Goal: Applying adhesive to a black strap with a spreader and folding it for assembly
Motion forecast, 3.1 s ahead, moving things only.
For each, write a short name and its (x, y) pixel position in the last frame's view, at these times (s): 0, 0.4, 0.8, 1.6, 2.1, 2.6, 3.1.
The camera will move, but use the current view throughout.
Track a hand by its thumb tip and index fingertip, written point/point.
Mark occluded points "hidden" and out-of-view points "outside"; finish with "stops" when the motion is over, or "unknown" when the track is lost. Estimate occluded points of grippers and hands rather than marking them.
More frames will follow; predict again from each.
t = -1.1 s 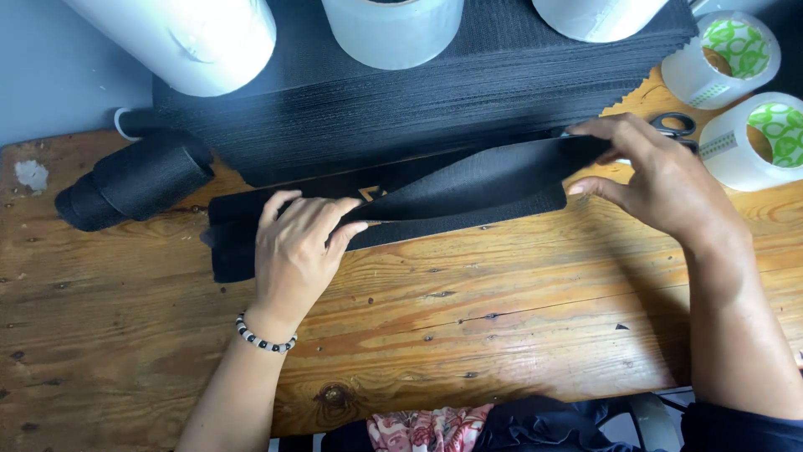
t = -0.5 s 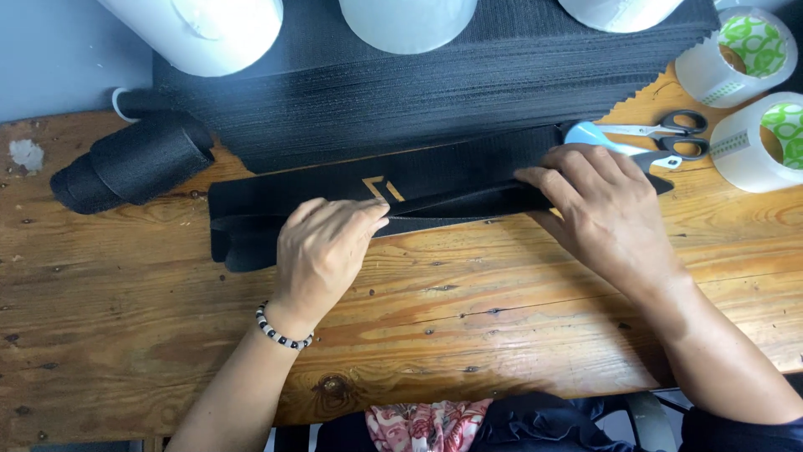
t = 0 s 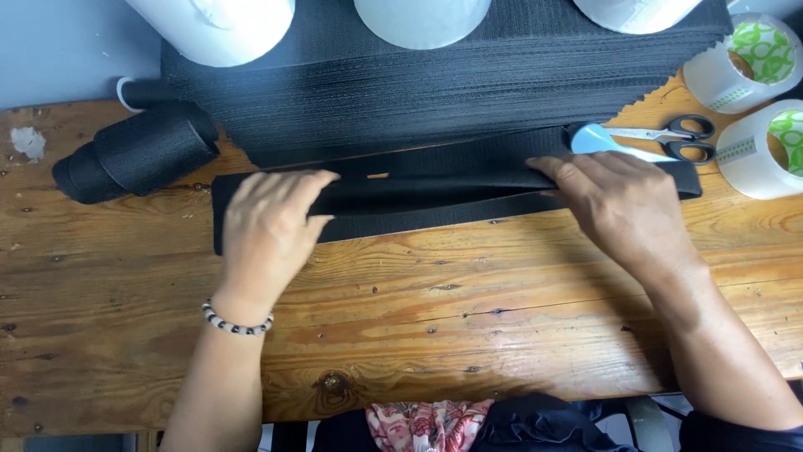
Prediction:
large black fabric sheet: (445, 197) (438, 201) (438, 204) (507, 189) (475, 153) (477, 144) (474, 117)
black strip with gold logo: (394, 167) (394, 167) (394, 167) (394, 167) (394, 167) (394, 167) (211, 178)
left hand: (328, 219)/(330, 178) (319, 216)/(305, 205) (316, 225)/(306, 200) (341, 237)/(345, 192) (351, 253)/(365, 203) (350, 235)/(356, 208) (329, 152)/(320, 159)
right hand: (548, 182)/(533, 158) (544, 203)/(530, 178) (531, 211)/(520, 185) (642, 149)/(630, 134) (609, 172)/(606, 156) (631, 181)/(621, 171) (663, 165)/(657, 129)

